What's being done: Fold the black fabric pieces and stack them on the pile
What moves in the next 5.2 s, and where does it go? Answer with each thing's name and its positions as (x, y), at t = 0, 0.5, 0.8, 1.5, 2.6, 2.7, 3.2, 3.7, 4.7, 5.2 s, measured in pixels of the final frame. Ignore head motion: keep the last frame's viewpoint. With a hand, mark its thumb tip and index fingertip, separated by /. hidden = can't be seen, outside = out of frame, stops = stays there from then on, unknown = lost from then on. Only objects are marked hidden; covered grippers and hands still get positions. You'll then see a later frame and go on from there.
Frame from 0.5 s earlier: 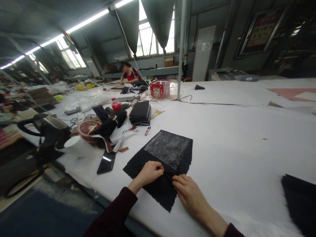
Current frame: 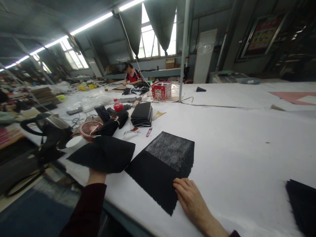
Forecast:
black fabric piece: (175, 183) (194, 208) (211, 229) outside (235, 235) (235, 235) (236, 234) (235, 233) outside outside
right hand: (180, 190)/(172, 187) (197, 210)/(190, 194) outside/(236, 230) (263, 225)/(255, 217) (222, 196)/(215, 189) (222, 196)/(214, 190) (221, 198)/(212, 189) (221, 198)/(212, 190) (231, 205)/(220, 197) (242, 215)/(229, 206)

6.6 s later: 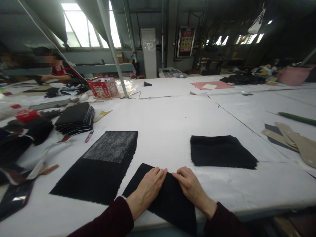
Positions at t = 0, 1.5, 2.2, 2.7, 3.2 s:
black fabric piece: (164, 196) (169, 196) (167, 195) (170, 178) (211, 168)
left hand: (160, 179)/(168, 170) (172, 185)/(182, 175) (173, 186)/(183, 176) (149, 169)/(151, 171) (188, 166)/(187, 166)
right hand: (178, 177)/(172, 176) (192, 183)/(184, 182) (197, 188)/(185, 175) (179, 183)/(181, 178) (227, 174)/(223, 171)

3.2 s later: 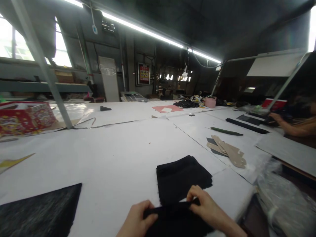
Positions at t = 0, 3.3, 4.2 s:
black fabric piece: (175, 221) (182, 179) (182, 179)
black fabric piece: (37, 216) hidden outside
right hand: (193, 208)/(190, 206) outside outside

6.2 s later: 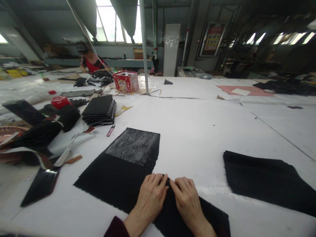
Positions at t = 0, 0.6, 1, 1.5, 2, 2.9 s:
black fabric piece: (184, 211) (186, 222) (188, 226) (192, 231) stops
left hand: (165, 186)/(168, 176) (163, 191)/(174, 180) (166, 195)/(179, 182) (174, 197)/(188, 189) (183, 202)/(197, 195) (190, 209)/(212, 205)
right hand: (177, 187)/(169, 182) (188, 191)/(179, 186) (196, 200)/(187, 193) (206, 207)/(196, 202) (219, 217)/(209, 209) (246, 236)/(232, 226)

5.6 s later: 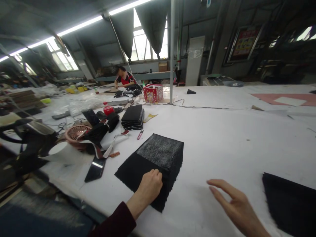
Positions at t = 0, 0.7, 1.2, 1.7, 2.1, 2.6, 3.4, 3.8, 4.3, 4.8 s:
black fabric piece: (153, 168) hidden hidden (217, 229) outside (212, 230) (213, 219) (212, 214) (211, 212) (214, 224)
right hand: (216, 191)/(212, 187) (168, 183)/(162, 178) (167, 188)/(166, 181) outside (251, 221)/(246, 215) (207, 195)/(204, 191) (205, 197)/(198, 188) stops

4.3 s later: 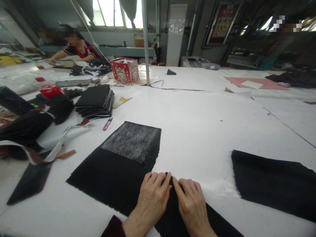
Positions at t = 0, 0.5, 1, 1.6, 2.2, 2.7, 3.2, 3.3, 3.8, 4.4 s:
black fabric piece: (188, 212) (189, 221) (191, 232) outside outside outside outside outside (202, 236) (286, 221)
left hand: (168, 185)/(173, 174) (168, 189)/(175, 178) (168, 193)/(180, 179) (178, 200)/(193, 192) (190, 211)/(207, 203) (201, 220)/(217, 212) (203, 225)/(227, 220) (204, 225)/(227, 220) (183, 197)/(183, 197) (253, 183)/(251, 184)
right hand: (180, 189)/(173, 178) (182, 189)/(175, 178) (195, 199)/(186, 190) (210, 214)/(199, 203) (226, 228)/(215, 216) outside/(224, 226) outside outside outside/(228, 230) (315, 218)/(298, 205)

